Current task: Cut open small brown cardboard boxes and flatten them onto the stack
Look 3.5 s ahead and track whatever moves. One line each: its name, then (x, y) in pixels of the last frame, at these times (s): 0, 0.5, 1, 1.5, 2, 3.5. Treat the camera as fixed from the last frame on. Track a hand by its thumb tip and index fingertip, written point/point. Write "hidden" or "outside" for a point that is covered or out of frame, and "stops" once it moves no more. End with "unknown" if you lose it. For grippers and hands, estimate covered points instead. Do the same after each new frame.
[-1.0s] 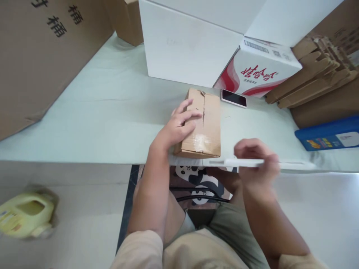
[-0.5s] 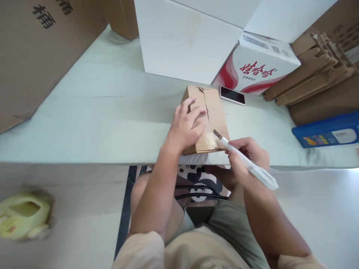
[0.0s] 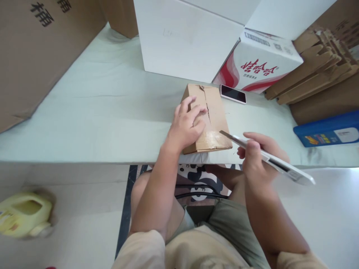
white utility knife: (268, 158) (252, 155) (257, 164) (247, 164) (283, 169) (250, 134)
small brown cardboard box: (206, 120) (206, 119) (207, 119) (206, 120) (209, 119) (228, 100)
left hand: (198, 121)/(206, 114) (198, 121)/(205, 114) (197, 121)/(205, 113) (197, 120)/(204, 114) (200, 114)/(205, 109) (209, 121)/(202, 111)
right hand: (244, 141)/(237, 141) (233, 139)/(227, 139) (234, 145)/(227, 149) (226, 148)/(220, 149) (272, 156)/(259, 153) (239, 131)/(245, 128)

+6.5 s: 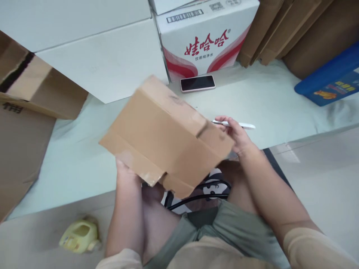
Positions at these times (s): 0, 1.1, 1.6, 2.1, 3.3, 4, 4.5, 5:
white utility knife: (234, 124) outside outside (322, 9) outside (198, 206) (201, 189) (194, 163)
small brown cardboard box: (167, 136) outside outside outside hidden hidden hidden hidden
small brown cardboard box: (48, 90) (48, 90) (48, 90) (48, 90) (39, 100) (158, 154) (152, 152) (154, 147)
left hand: (116, 134)/(132, 129) (120, 134)/(127, 131) (121, 125)/(127, 125) (125, 121)/(131, 122) (55, 164)/(63, 162) (63, 150)/(66, 141) (101, 140)/(88, 135) (117, 141)/(114, 128)
right hand: (226, 119)/(216, 122) outside outside (295, 22)/(291, 17) (4, 110)/(17, 112) (183, 183)/(177, 192) (188, 173)/(181, 178) (180, 158)/(179, 146)

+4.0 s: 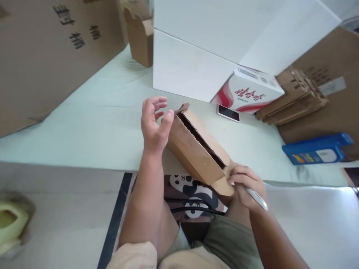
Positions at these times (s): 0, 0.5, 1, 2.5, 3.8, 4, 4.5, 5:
white utility knife: (254, 197) (254, 185) (248, 165) (276, 176) (241, 171) (241, 172) (247, 178) (265, 172)
small brown cardboard box: (199, 149) (211, 145) (203, 142) (203, 135) (204, 135) (204, 135) (205, 135) (201, 127)
left hand: (173, 110)/(168, 103) (183, 116)/(180, 108) (187, 124)/(194, 113) (192, 133)/(201, 131) (197, 132)/(205, 130) (196, 132)/(205, 130) (197, 131)/(205, 130) (183, 124)/(191, 122)
right hand: (233, 178)/(228, 183) (237, 172)/(235, 173) (234, 158)/(233, 149) (264, 162)/(242, 158) (223, 155)/(221, 158) (224, 157)/(222, 161) (225, 160)/(223, 166) (255, 163)/(250, 157)

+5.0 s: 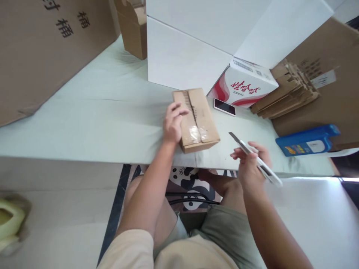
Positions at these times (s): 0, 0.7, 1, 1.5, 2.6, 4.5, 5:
white utility knife: (256, 159) (231, 138) (229, 139) (236, 138) (250, 138) (259, 146) (253, 153)
small brown cardboard box: (196, 120) (209, 116) (208, 118) (219, 117) (223, 120) (248, 150) (242, 153)
left hand: (178, 117)/(186, 114) (191, 112)/(186, 117) (193, 113)/(187, 114) unknown
right hand: (247, 151)/(243, 147) (226, 133)/(224, 132) (225, 134)/(224, 135) (223, 138)/(232, 133) (244, 134)/(247, 134) (251, 143)/(248, 134) (245, 139)/(242, 138)

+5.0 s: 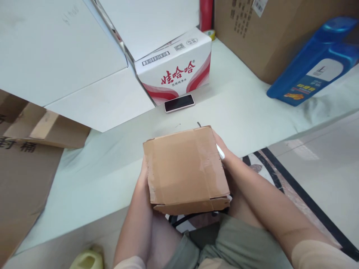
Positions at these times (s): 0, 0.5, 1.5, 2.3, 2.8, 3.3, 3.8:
white utility knife: (218, 149) (224, 132) (334, 149) (225, 60) (111, 125) (48, 140) (135, 204)
small brown cardboard box: (186, 169) (177, 157) (265, 87) (198, 74) stops
small brown cardboard box: (53, 127) (53, 127) (53, 127) (53, 127) (53, 127) (57, 135) (116, 182)
right hand: (198, 139)/(199, 136) (213, 122)/(209, 129) (303, 111)/(310, 116) (213, 63)/(216, 59) (113, 131)/(112, 130) (51, 151)/(45, 146) (135, 194)/(126, 198)

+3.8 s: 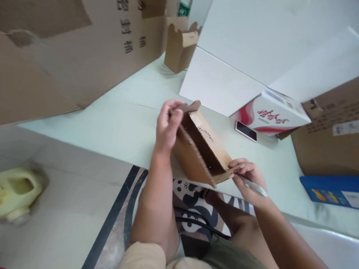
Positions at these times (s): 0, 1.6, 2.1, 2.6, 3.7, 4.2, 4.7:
white utility knife: (251, 185) (273, 182) (299, 186) (317, 201) (318, 217) (304, 189) (265, 175)
small brown cardboard box: (203, 148) (234, 143) (247, 159) (247, 156) (248, 159) (219, 145) (230, 148)
right hand: (233, 174)/(238, 174) (263, 178)/(256, 161) (291, 182)/(270, 166) (295, 185)/(286, 180) (282, 187)/(287, 199) (292, 172)/(282, 169) (256, 171)/(253, 167)

